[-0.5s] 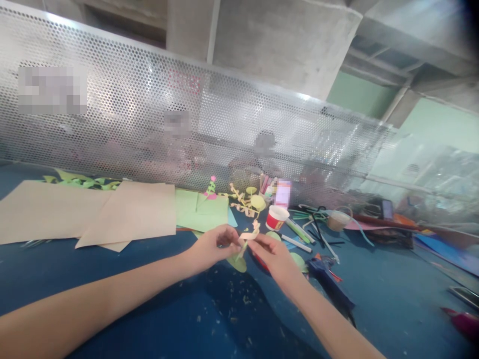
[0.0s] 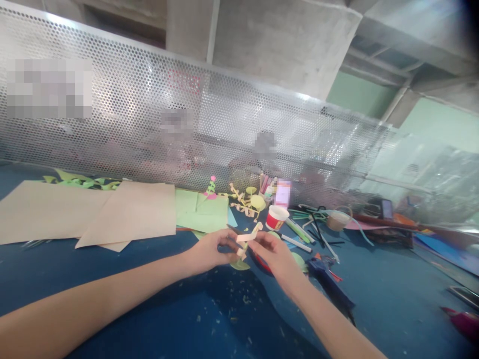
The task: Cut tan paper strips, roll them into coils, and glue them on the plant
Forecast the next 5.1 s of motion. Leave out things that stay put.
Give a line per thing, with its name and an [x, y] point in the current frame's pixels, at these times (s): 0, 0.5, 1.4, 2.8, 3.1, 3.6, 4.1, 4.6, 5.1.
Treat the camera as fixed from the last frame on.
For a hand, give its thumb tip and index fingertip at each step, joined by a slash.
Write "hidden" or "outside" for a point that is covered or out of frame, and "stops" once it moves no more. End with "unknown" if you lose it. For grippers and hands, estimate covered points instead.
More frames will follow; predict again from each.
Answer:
green paper plant with tan spiral strip: [245, 247] [245, 245] [245, 247] [245, 248] [245, 248] [245, 247] [240, 251] [236, 253] [235, 253]
left hand: [240, 259]/[240, 244] [242, 253]/[236, 241] [238, 246]/[240, 243] [235, 245]/[243, 242] [236, 248]/[239, 247] [239, 248]/[239, 245] [235, 249]/[236, 241] [234, 254]/[236, 243] [236, 256]/[237, 246]
right hand: [249, 241]/[247, 239] [249, 240]/[248, 242] [251, 238]/[250, 242] [250, 238]/[251, 244] [251, 237]/[252, 242] [250, 240]/[250, 237] [248, 245]/[244, 244] [237, 256]/[236, 253] [236, 258]/[236, 255]

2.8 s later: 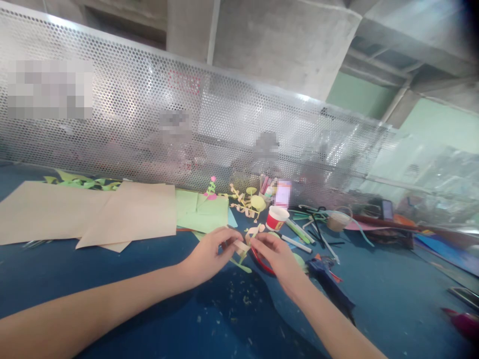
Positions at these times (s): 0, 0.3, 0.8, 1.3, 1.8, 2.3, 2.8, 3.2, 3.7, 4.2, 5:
green paper plant with tan spiral strip: [245, 248] [246, 249] [246, 247] [240, 252] stops
left hand: [236, 245]/[244, 242] [236, 248]/[240, 247] [239, 249]/[240, 245] [235, 250]/[236, 241] [235, 255]/[237, 244] [237, 257]/[238, 246] [239, 256]/[239, 246] [239, 254]/[238, 247] [238, 252]/[237, 244] [238, 253]/[236, 245] [241, 254]/[238, 247]
right hand: [251, 238]/[252, 244] [251, 237]/[253, 243] [251, 240]/[251, 237] [249, 246]/[245, 244] [237, 256]/[237, 254] [237, 258]/[237, 256] [238, 256]/[243, 256] [239, 254]/[246, 253] [240, 251]/[242, 254] [239, 252]/[243, 253] [242, 250]/[247, 252]

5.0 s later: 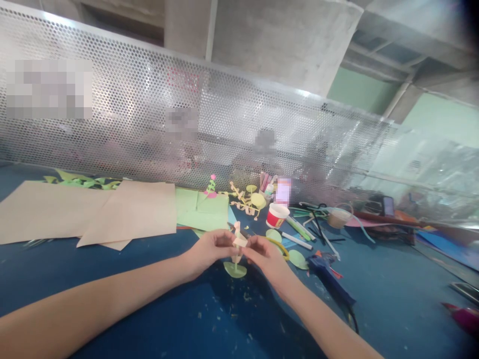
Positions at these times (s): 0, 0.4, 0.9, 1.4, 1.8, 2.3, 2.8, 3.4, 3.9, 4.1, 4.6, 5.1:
green paper plant with tan spiral strip: [237, 248] [236, 245] [235, 241] [234, 238] [233, 237] [230, 226] [236, 233] [237, 235] stops
blue hot glue gun: [327, 274] [327, 274] [327, 274] [326, 268] [327, 267] [305, 249] [273, 252] stops
left hand: [241, 251]/[238, 244] [239, 247]/[238, 241] [237, 246]/[237, 241] [236, 241]/[235, 240] [235, 239]/[234, 238] [232, 227]/[232, 227] [236, 234]/[237, 235] [238, 236]/[241, 236] [237, 238]/[235, 230] [238, 240]/[236, 234] stops
right hand: [242, 247]/[246, 249] [244, 245]/[247, 248] [251, 242]/[253, 242] [325, 273]/[337, 280] [334, 274]/[336, 276] [297, 252]/[296, 273] [270, 261]/[269, 283] [267, 263]/[266, 276] [267, 264]/[269, 284] [268, 263]/[268, 278] [268, 263]/[267, 275] [269, 264]/[273, 284]

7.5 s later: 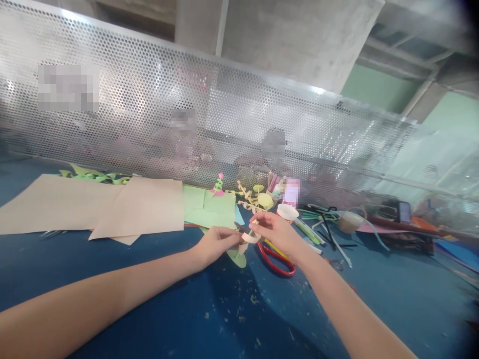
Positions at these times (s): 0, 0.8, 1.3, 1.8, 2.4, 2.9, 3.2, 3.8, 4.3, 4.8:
green paper plant with tan spiral strip: [245, 242] [247, 243] [246, 243] [247, 244] [247, 248] [248, 243] [248, 243] [247, 243] [244, 240] [238, 226]
left hand: [244, 237]/[249, 242] [244, 242]/[250, 241] [244, 238]/[249, 238] [247, 242]/[248, 241] [246, 237]/[250, 241] [244, 234]/[248, 237] [245, 239]/[247, 231] [248, 244]/[249, 240] [247, 241]/[247, 239] [238, 231]/[238, 225]
right hand: [251, 225]/[252, 224] [249, 225]/[251, 224] [250, 225]/[252, 225] [251, 226]/[252, 225] [250, 228]/[251, 226] [252, 226]/[253, 224] [254, 226]/[255, 224] [252, 226]/[253, 224] [261, 208]/[252, 219] [254, 222]/[253, 225]

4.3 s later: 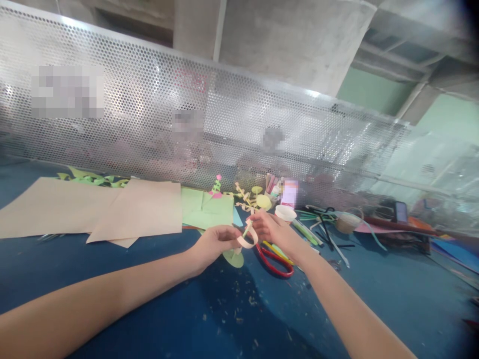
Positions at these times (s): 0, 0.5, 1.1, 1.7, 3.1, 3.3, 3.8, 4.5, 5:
green paper plant with tan spiral strip: [242, 241] [235, 228] [245, 232] [249, 228] [251, 229] [250, 229] [248, 230] [254, 210] [237, 185]
left hand: [244, 242]/[244, 240] [236, 232]/[235, 226] [236, 234]/[237, 224] [244, 246]/[243, 235] [242, 237]/[246, 233] [244, 243]/[247, 243] [244, 247]/[244, 247] [231, 228]/[231, 234] [234, 233]/[233, 238]
right hand: [258, 209]/[249, 221] [251, 223]/[251, 227] [252, 225]/[254, 228] [256, 223]/[251, 221] [256, 222]/[254, 221] [254, 224]/[252, 222] [251, 226]/[246, 221] [251, 208]/[251, 206] [234, 182]/[236, 181]

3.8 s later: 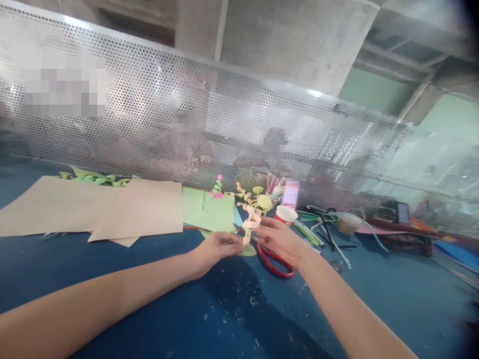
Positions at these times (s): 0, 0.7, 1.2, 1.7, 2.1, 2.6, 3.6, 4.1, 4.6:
green paper plant with tan spiral strip: [249, 230] [255, 210] [239, 185] [239, 191] stops
blue hot glue gun: [334, 277] [334, 277] [334, 277] [334, 277] [334, 277] [336, 279] [340, 287] [345, 284] [363, 275]
left hand: [245, 247]/[245, 247] [232, 228]/[232, 234] [235, 233]/[235, 239] [235, 236]/[235, 240] [235, 236]/[235, 240] [237, 239]/[238, 237] [256, 264]/[247, 279] [258, 264]/[249, 280] [240, 248]/[239, 256]
right hand: [252, 226]/[247, 221] [252, 208]/[252, 207] [235, 181]/[237, 181] [236, 188]/[239, 187] [237, 190]/[239, 189] [249, 192]/[250, 194] [354, 303]/[354, 299] unknown

